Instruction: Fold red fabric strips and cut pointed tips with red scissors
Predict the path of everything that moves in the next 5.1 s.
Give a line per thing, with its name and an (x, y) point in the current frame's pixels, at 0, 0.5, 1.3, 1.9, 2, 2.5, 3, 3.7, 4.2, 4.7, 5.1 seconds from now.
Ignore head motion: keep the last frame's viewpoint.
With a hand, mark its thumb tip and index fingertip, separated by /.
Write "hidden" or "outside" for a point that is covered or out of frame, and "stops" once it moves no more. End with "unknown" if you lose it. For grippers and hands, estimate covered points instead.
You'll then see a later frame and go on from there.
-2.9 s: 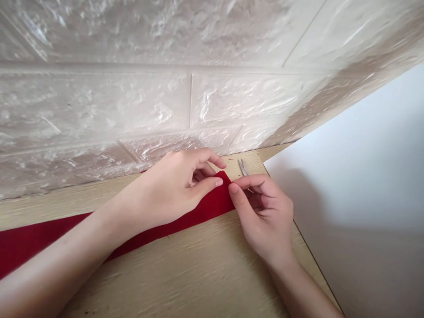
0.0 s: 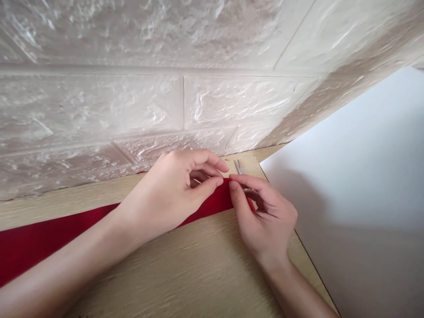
long red fabric strip: (70, 227) (68, 226) (69, 224) (66, 223) (66, 223) (69, 225) (72, 222) (76, 219) (77, 225) (80, 227) (87, 226)
left hand: (223, 178)/(230, 176) (227, 177)/(228, 174) (222, 181)/(223, 179) (219, 185)/(225, 180) (218, 185)/(225, 180) (219, 175)/(220, 173) (224, 178)/(226, 171) (223, 179)/(226, 173) (225, 182)/(224, 179) (226, 184)/(224, 183) (225, 187)/(226, 186)
right hand: (234, 183)/(228, 179) (235, 184)/(229, 182) (232, 190)/(226, 192) (227, 193)/(221, 195) (226, 193)/(221, 196) (227, 196)/(224, 194) (229, 192)/(226, 195) (230, 191)/(227, 194) (232, 188)/(227, 189) stops

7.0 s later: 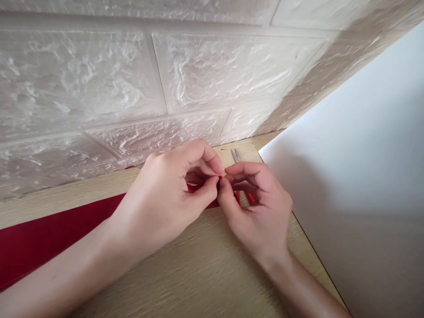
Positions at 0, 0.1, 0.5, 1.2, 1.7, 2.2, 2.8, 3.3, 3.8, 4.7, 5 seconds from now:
long red fabric strip: (66, 225) (65, 226) (56, 226) (37, 227) (66, 239) (45, 232) (43, 245) (52, 241) (60, 236) (57, 246) (52, 256)
left hand: (217, 178)/(220, 177) (214, 178)/(218, 177) (205, 168)/(205, 169) (192, 162)/(200, 164) (232, 215)/(212, 168) (193, 200)/(189, 173) (131, 197)/(125, 201) (52, 214)/(57, 216) (6, 218)/(24, 213) (76, 220)/(78, 217) (92, 229)/(87, 217)
right hand: (222, 179)/(225, 175) (222, 180)/(221, 177) (212, 180)/(213, 176) (208, 176)/(218, 186) (214, 179)/(225, 186) (215, 183)/(220, 193) (205, 189)/(209, 197) (208, 187)/(211, 194) (205, 190)/(209, 196) stops

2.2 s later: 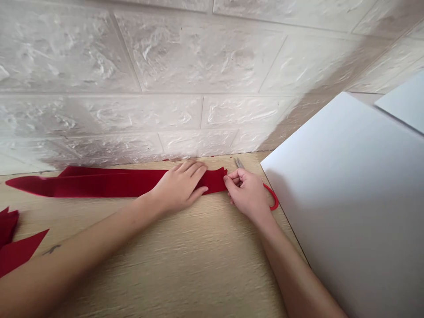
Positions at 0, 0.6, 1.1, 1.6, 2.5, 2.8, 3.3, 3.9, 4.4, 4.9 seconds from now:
long red fabric strip: (126, 183) (122, 191) (126, 190) (129, 189) (128, 194) (125, 199) (128, 200) (116, 194) (118, 194) (118, 198)
left hand: (207, 185)/(206, 169) (168, 177)/(161, 180) (128, 176)/(122, 182) (107, 173)/(107, 176) (139, 182)/(135, 183) (146, 189)/(139, 185) (142, 187)/(132, 196) (212, 169)/(210, 169) (210, 174)/(207, 183) (210, 180)/(204, 190)
right hand: (224, 176)/(226, 184) (217, 179)/(219, 185) (219, 179)/(220, 185) (216, 180)/(218, 185) (216, 180)/(218, 185) (215, 179)/(217, 184) (217, 172)/(223, 177) (218, 175)/(222, 182) (221, 175)/(221, 184) (216, 178)/(222, 194)

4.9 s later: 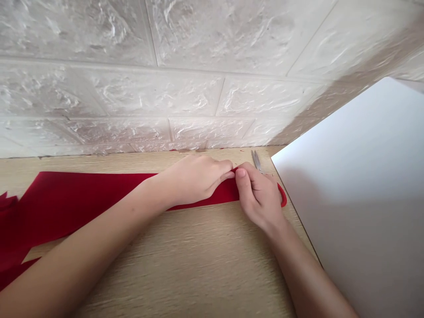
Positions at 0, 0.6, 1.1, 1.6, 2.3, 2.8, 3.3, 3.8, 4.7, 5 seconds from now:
long red fabric strip: (127, 187) (129, 189) (138, 191) (137, 190) (142, 192) (143, 193) (139, 194) (140, 193) (139, 194) (141, 197)
left hand: (225, 172)/(217, 183) (222, 168)/(209, 172) (203, 173)/(186, 181) unknown
right hand: (233, 170)/(237, 187) (235, 164)/(241, 183) (240, 164)/(244, 181) (239, 165)/(239, 180) (237, 165)/(236, 180) (235, 166)/(235, 177) (236, 170)/(238, 178) stops

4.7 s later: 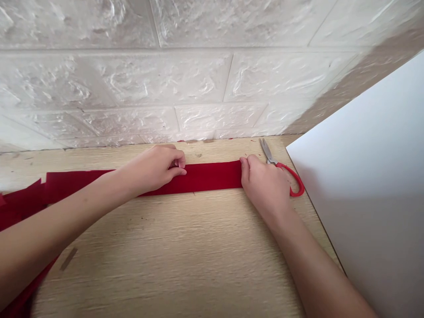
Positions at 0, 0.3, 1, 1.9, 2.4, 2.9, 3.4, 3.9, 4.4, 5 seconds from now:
long red fabric strip: (150, 183) (151, 185) (151, 183) (152, 180) (150, 177) (159, 166) (168, 169) (168, 167) (167, 171) (162, 174)
left hand: (183, 169)/(178, 172) (184, 167)/(177, 172) (183, 166)/(177, 167) (171, 157)/(170, 160) (249, 231)/(246, 185) (225, 195)/(217, 162) (146, 175)/(144, 150) (99, 170)/(90, 149) (81, 154)/(67, 147) (76, 161)/(74, 169)

